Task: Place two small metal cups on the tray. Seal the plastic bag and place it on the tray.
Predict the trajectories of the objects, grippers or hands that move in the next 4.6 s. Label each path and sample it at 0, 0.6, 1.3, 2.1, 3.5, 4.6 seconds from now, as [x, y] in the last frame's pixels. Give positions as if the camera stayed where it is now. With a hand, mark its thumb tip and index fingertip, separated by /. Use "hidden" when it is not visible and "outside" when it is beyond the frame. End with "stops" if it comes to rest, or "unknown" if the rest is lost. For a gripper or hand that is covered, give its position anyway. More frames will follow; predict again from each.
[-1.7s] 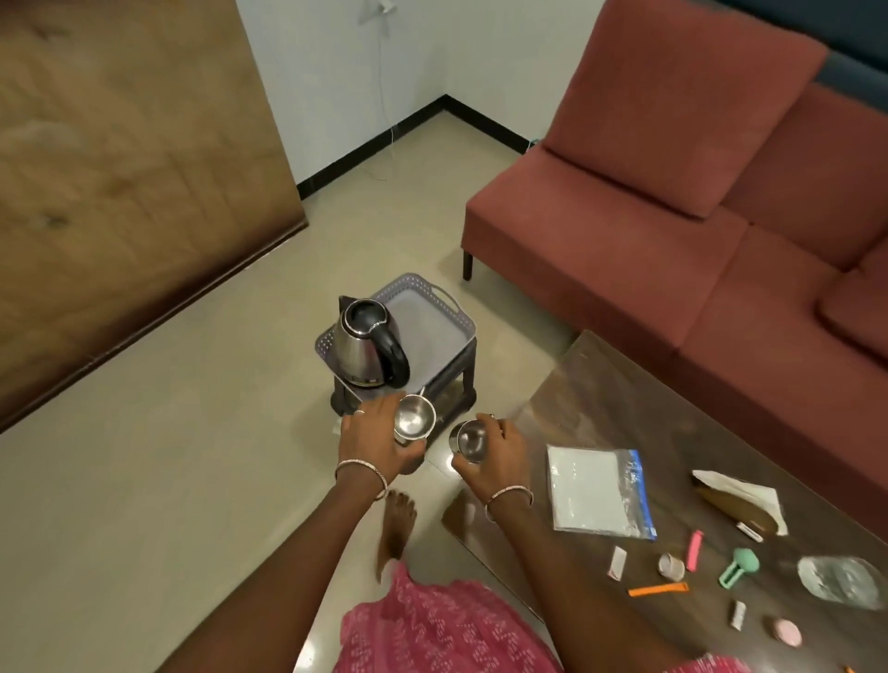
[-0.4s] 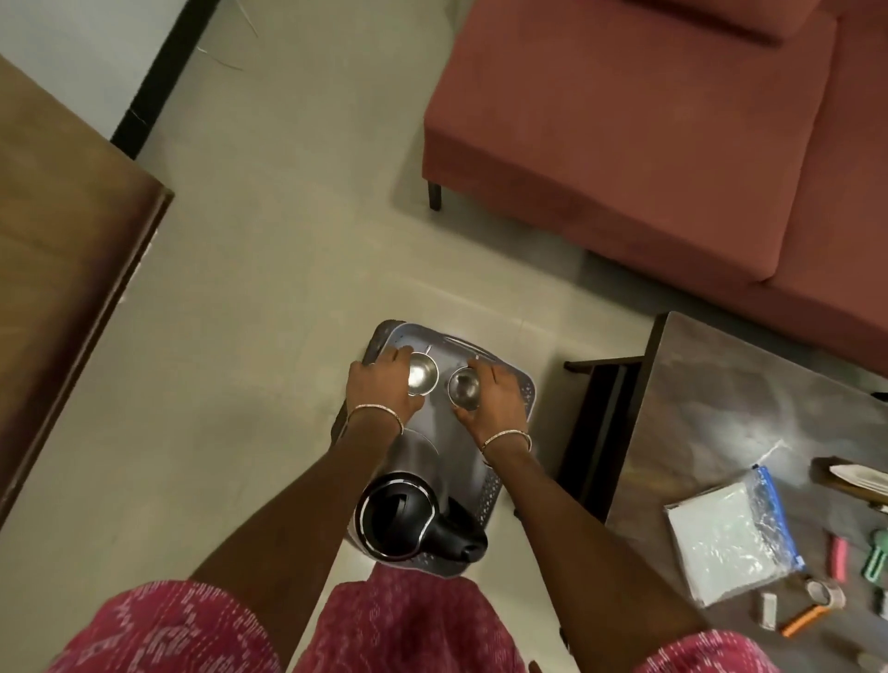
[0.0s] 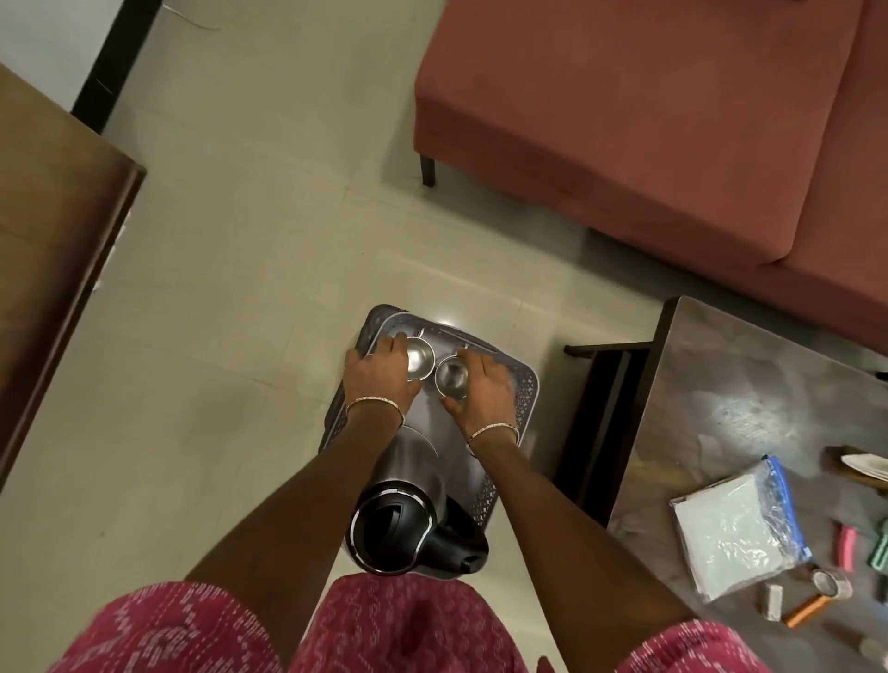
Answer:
plastic zip bag with white tissues: [740, 529] [740, 529] [740, 529] [739, 526] [771, 532] outside
left hand: [416, 380]/[397, 339] [416, 388]/[392, 325] [507, 440]/[510, 441] [790, 582]/[779, 567] outside/[882, 640] outside
right hand: [444, 401]/[460, 357] [441, 407]/[459, 353] [626, 556]/[628, 540] outside/[867, 639] outside unknown

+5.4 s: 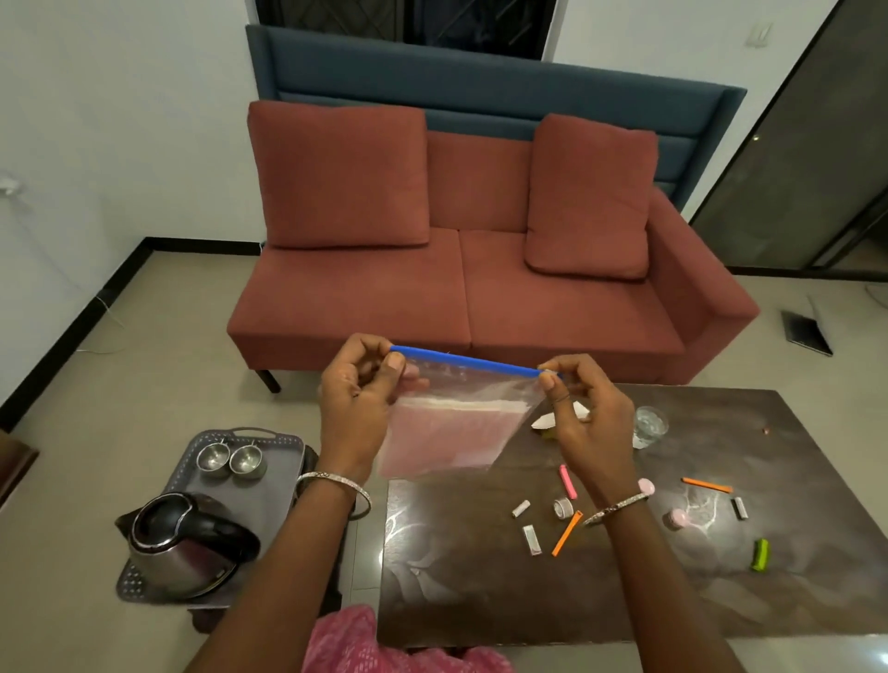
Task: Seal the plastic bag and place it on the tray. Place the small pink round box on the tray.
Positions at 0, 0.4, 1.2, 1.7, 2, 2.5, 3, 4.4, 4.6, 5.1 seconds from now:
plastic zip bag with white tissues: [455, 413] [454, 418] [293, 432] [206, 451] [202, 464] [212, 483] [216, 474] [229, 472] stops
left hand: [395, 355]/[396, 357] [389, 357]/[397, 364] [232, 411]/[223, 394] [147, 421]/[145, 417] [148, 436]/[151, 432] [157, 457]/[170, 452] [156, 464]/[159, 443] [353, 498]/[360, 492] [435, 515]/[446, 510] [559, 525]/[567, 523]
right hand: [547, 374]/[545, 373] [509, 371]/[500, 379] [309, 401]/[309, 376] [220, 417]/[223, 414] [216, 433]/[220, 435] [233, 456]/[235, 459] [229, 456]/[240, 446] [424, 481]/[417, 485] [509, 504]/[502, 508] [658, 560]/[649, 558]

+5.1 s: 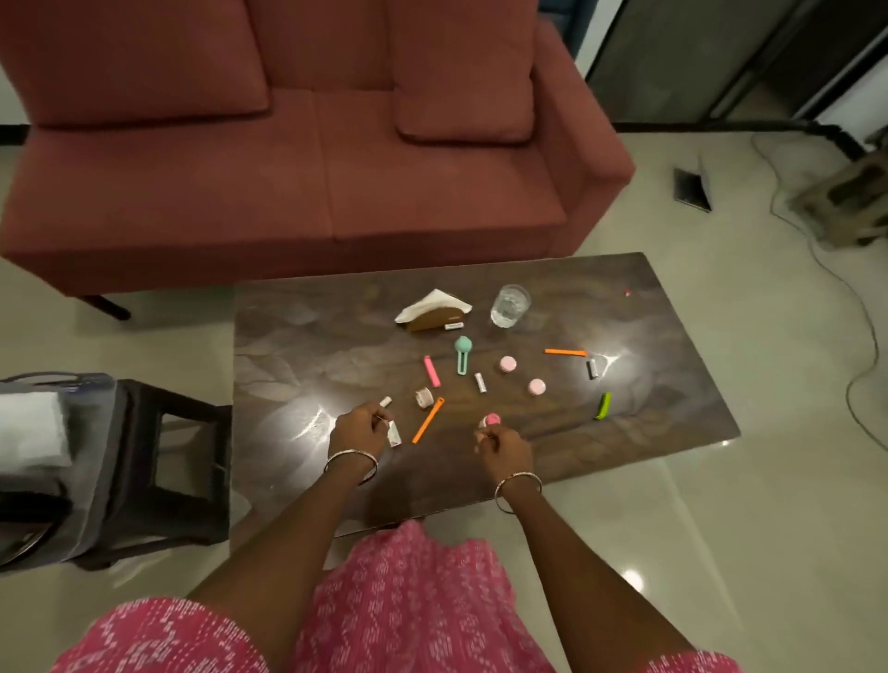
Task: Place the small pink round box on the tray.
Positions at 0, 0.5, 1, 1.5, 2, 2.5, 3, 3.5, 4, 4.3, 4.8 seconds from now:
small round pale pink box: [508, 364] [508, 364] [508, 364] [503, 365] [476, 380] [389, 439] [277, 493] [139, 480] [42, 433] [56, 419] [82, 408]
small round pale pink box: [536, 386] [536, 386] [536, 386] [536, 390] [531, 383] [447, 434] [353, 470] [233, 444] [124, 418] [96, 397] [96, 395]
left hand: [382, 425]/[392, 421] [474, 378]/[480, 378] [506, 366]/[503, 351] [508, 370]/[503, 355] [482, 387]/[476, 372] [401, 453]/[386, 436] [293, 503]/[270, 494] [151, 491]/[130, 477] [43, 439]/[27, 428] [46, 422]/[47, 403] [72, 411]/[69, 395]
right hand: [481, 439]/[477, 437] [553, 408]/[547, 411] [540, 394]/[545, 383] [530, 394]/[539, 384] [527, 393]/[533, 382] [443, 450]/[450, 432] [347, 490]/[358, 472] [224, 461]/[235, 439] [112, 433]/[127, 409] [82, 409]/[100, 385] [89, 405]/[99, 389]

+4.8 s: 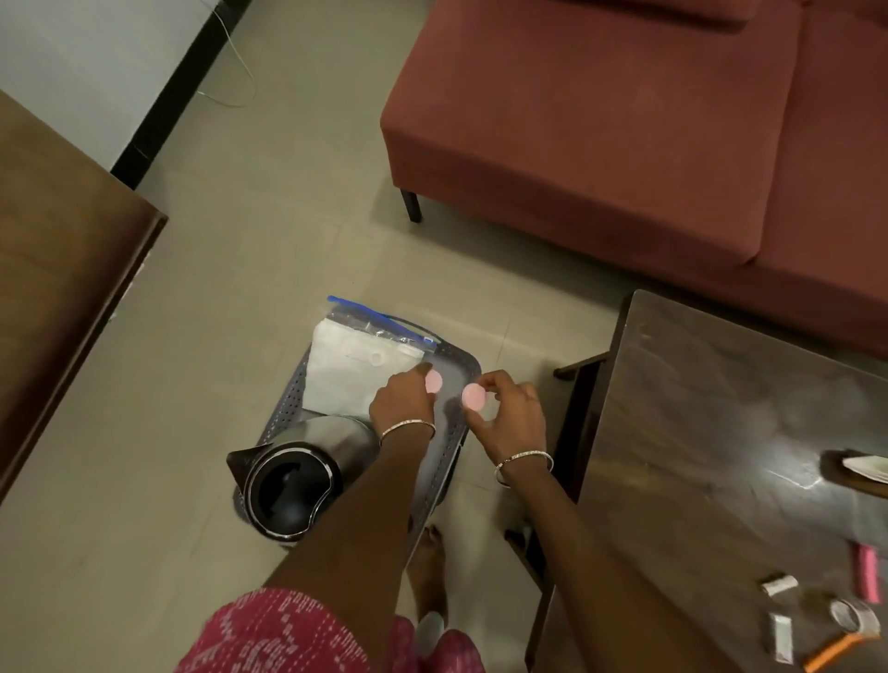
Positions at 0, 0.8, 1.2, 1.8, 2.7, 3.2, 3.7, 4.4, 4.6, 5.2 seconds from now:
small round pale pink box: [473, 397] [453, 381] stops
small clear jar: [855, 617] [855, 617] [855, 617] [855, 617] [855, 617] [855, 617] [859, 609] outside outside outside
left hand: [430, 390]/[429, 364] [439, 375]/[427, 349] [433, 381]/[428, 344] [507, 447]/[507, 445] outside outside/[875, 617] [872, 628]/[853, 594] outside outside outside
right hand: [463, 407]/[478, 389] [461, 381]/[466, 367] [450, 397]/[465, 363] [571, 500]/[565, 494] outside outside outside outside outside outside

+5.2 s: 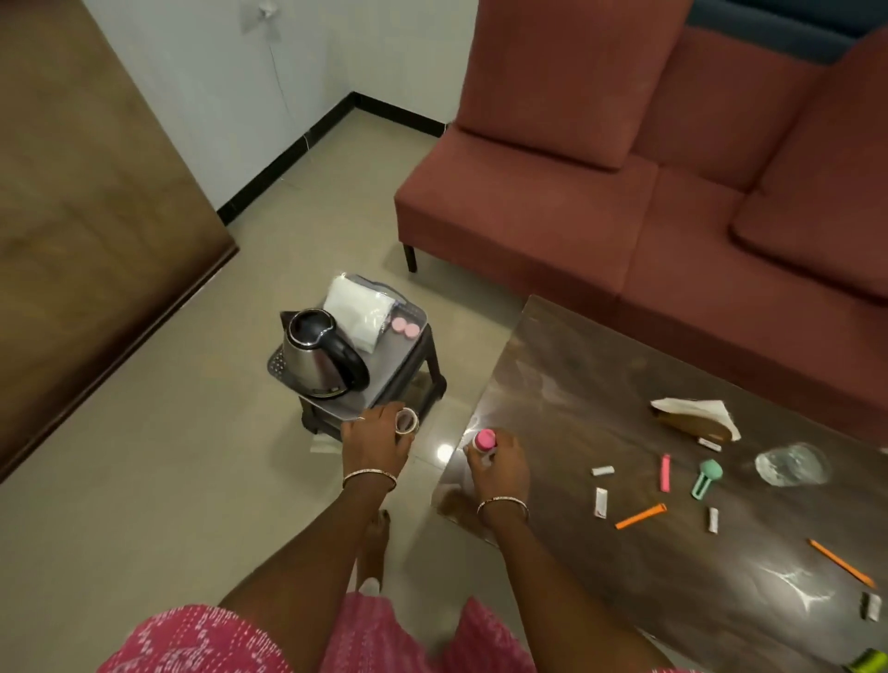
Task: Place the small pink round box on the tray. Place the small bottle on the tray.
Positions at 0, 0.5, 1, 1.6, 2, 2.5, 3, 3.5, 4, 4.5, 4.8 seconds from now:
small clear jar: [405, 420] [371, 341] [393, 326] [397, 338] [395, 339] stops
small bottle with bright pink cap: [484, 440] [430, 365] [419, 329] [406, 338] stops
left hand: [411, 431]/[401, 408] [367, 352]/[365, 331] [378, 319]/[387, 312] [389, 329]/[390, 327] [392, 333]/[390, 329] [386, 332]/[389, 320] [385, 334]/[395, 333] [436, 388]/[445, 389] [571, 482]/[575, 481] [703, 580]/[704, 577] [667, 538]/[667, 532]
right hand: [469, 447]/[483, 435] [416, 370]/[430, 361] [410, 336]/[416, 327] [406, 346]/[413, 332] [406, 346]/[412, 335] [403, 344]/[413, 332] [429, 351]/[432, 346] [493, 448]/[493, 443] [646, 562]/[639, 558] outside outside/[806, 672]

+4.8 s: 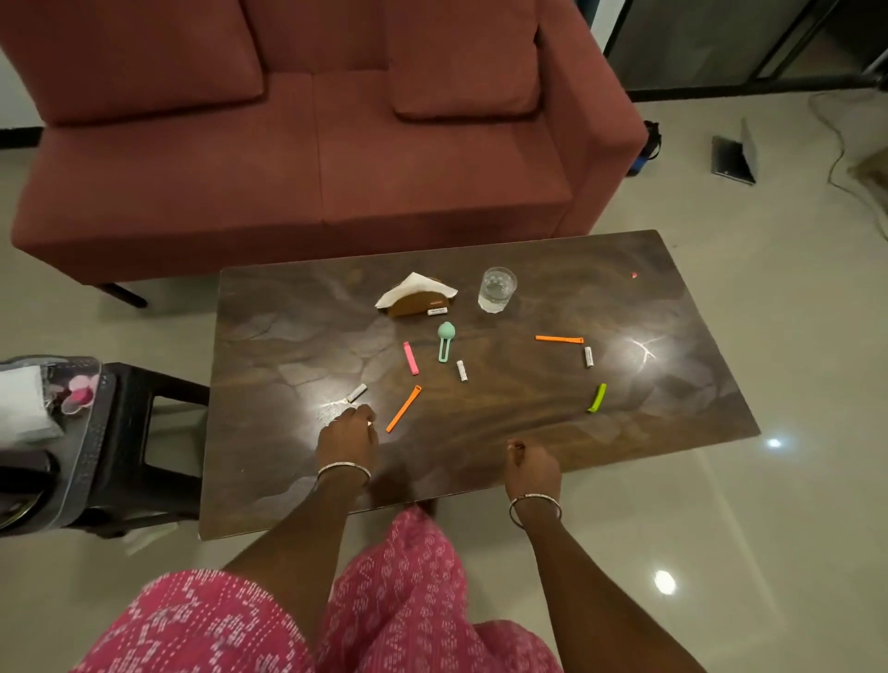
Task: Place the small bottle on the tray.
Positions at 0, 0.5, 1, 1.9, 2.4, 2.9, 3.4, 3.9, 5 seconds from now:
small white battery: [357, 393] [357, 393] [358, 391] [369, 406] [267, 486] [52, 552] outside [40, 423] [55, 431]
small white battery: [462, 370] [462, 370] [462, 367] [410, 379] [292, 463] [70, 540] [11, 475] [53, 395] [50, 419]
left hand: [368, 428]/[372, 421] [356, 391]/[351, 385] [355, 393]/[351, 387] [379, 408]/[367, 401] [271, 489]/[262, 487] [54, 554]/[54, 553] outside [23, 418]/[31, 421] [40, 426]/[47, 429]
right hand: [514, 447]/[512, 451] [476, 380]/[474, 384] [457, 369]/[465, 369] [409, 382]/[413, 375] [291, 476]/[295, 462] [73, 552]/[71, 540] [11, 488]/[17, 476] [54, 403]/[50, 395] [49, 420]/[45, 419]

